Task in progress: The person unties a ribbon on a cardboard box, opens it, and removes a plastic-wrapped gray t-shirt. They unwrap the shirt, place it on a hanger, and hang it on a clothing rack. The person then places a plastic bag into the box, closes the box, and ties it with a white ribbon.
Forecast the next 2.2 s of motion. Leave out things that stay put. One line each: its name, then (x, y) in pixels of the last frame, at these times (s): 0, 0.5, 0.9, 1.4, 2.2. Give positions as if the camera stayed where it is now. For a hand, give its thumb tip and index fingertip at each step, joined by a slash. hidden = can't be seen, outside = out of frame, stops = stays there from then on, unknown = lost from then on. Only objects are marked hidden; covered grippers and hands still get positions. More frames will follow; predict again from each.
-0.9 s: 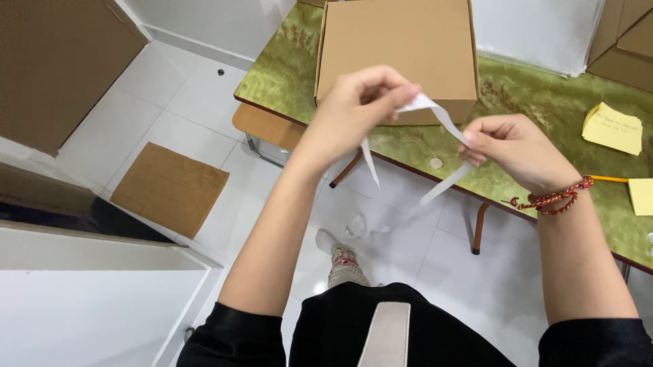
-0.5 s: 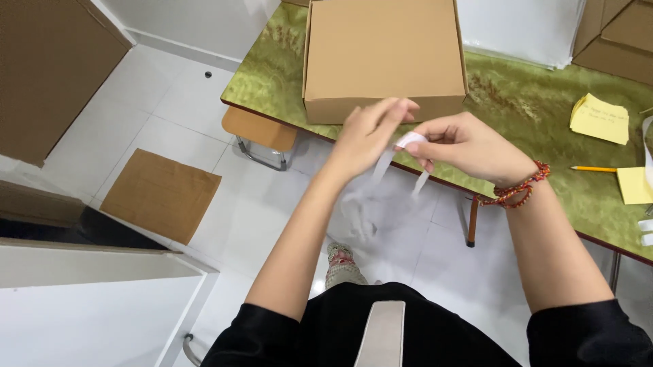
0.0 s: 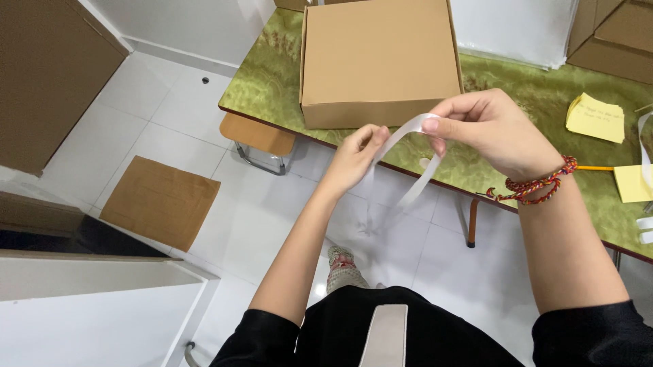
white ribbon: (406, 131) (408, 148) (424, 129) (351, 148) (411, 150)
left hand: (383, 126)/(387, 137) (383, 142)/(417, 137) (429, 176)/(441, 175) (318, 67)/(325, 56) (363, 144)/(382, 142)
right hand: (422, 125)/(419, 137) (422, 97)/(404, 83) (435, 66)/(434, 45) (399, 182)/(376, 207) (402, 99)/(381, 98)

